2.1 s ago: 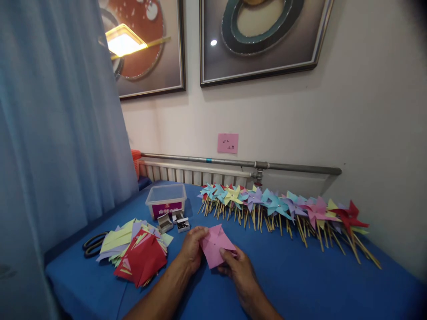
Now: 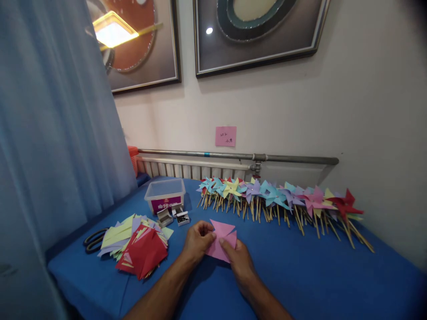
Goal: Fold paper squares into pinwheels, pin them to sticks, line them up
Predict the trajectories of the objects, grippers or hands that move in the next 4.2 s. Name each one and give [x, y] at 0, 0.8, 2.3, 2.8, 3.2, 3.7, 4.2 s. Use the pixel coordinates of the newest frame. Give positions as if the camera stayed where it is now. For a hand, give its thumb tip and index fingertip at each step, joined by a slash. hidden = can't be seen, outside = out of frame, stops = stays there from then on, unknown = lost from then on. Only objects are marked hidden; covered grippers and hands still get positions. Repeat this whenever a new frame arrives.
left hand: [220, 234]/[213, 230] [219, 233]/[213, 239] stops
right hand: [218, 237]/[217, 235] [219, 236]/[218, 234] [227, 228]/[222, 231] [221, 234]/[224, 232] [221, 234]/[223, 231] [224, 233]/[224, 232] [225, 233]/[225, 232]

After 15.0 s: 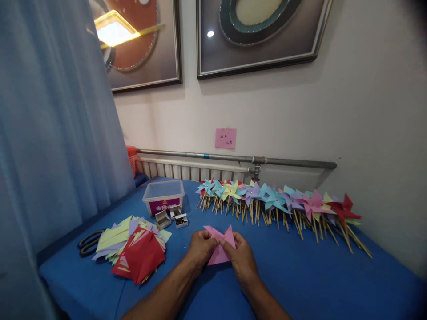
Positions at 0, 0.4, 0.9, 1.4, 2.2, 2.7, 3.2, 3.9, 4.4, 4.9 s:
pink paper pinwheel square: [220, 245] [218, 243] [215, 239] [212, 239] [215, 242] [216, 243] [213, 241] [216, 244] stops
left hand: [222, 240]/[213, 243] [219, 238]/[212, 240] [213, 234]/[209, 235] [212, 234]/[209, 236] [212, 239]/[214, 241] [214, 239]/[211, 242] [212, 237]/[207, 238] [215, 240]/[207, 241] stops
right hand: [219, 237]/[222, 236] [222, 233]/[222, 235] [226, 232]/[224, 228] [220, 238]/[222, 224] [216, 237]/[217, 232] [219, 237]/[221, 223] [224, 246]/[217, 235] [224, 250]/[218, 246] [223, 245]/[223, 250] [216, 238]/[217, 243]

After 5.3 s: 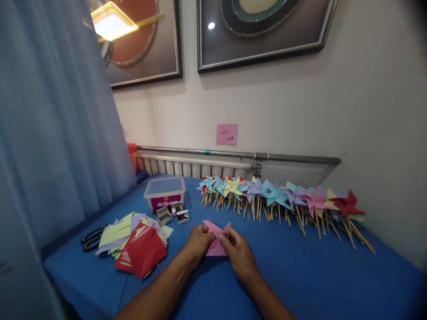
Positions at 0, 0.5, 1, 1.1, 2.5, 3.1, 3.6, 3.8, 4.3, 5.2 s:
pink paper pinwheel square: [216, 239] [217, 240] [218, 240] [219, 239] [220, 240] [226, 236] [231, 237] [228, 237] [225, 236] [225, 238]
left hand: [218, 236]/[209, 237] [221, 234]/[209, 237] [220, 235]/[213, 238] [220, 232]/[213, 238] [221, 235]/[214, 238] [217, 225]/[213, 232] [221, 245]/[229, 244] [221, 242]/[227, 243] [219, 237]/[219, 241] [216, 237]/[216, 240]
right hand: [219, 232]/[220, 240] [218, 232]/[220, 237] [220, 235]/[221, 233] [222, 235]/[221, 226] [218, 231]/[217, 233] [226, 229]/[224, 231] [227, 230]/[227, 232] [223, 231]/[221, 231] stops

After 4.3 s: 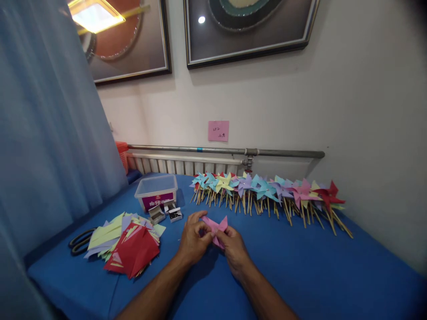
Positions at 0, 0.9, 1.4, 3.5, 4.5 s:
left hand: [211, 232]/[210, 236] [207, 232]/[207, 235] [212, 227]/[206, 233] [181, 215]/[176, 211] [182, 232]/[185, 236]

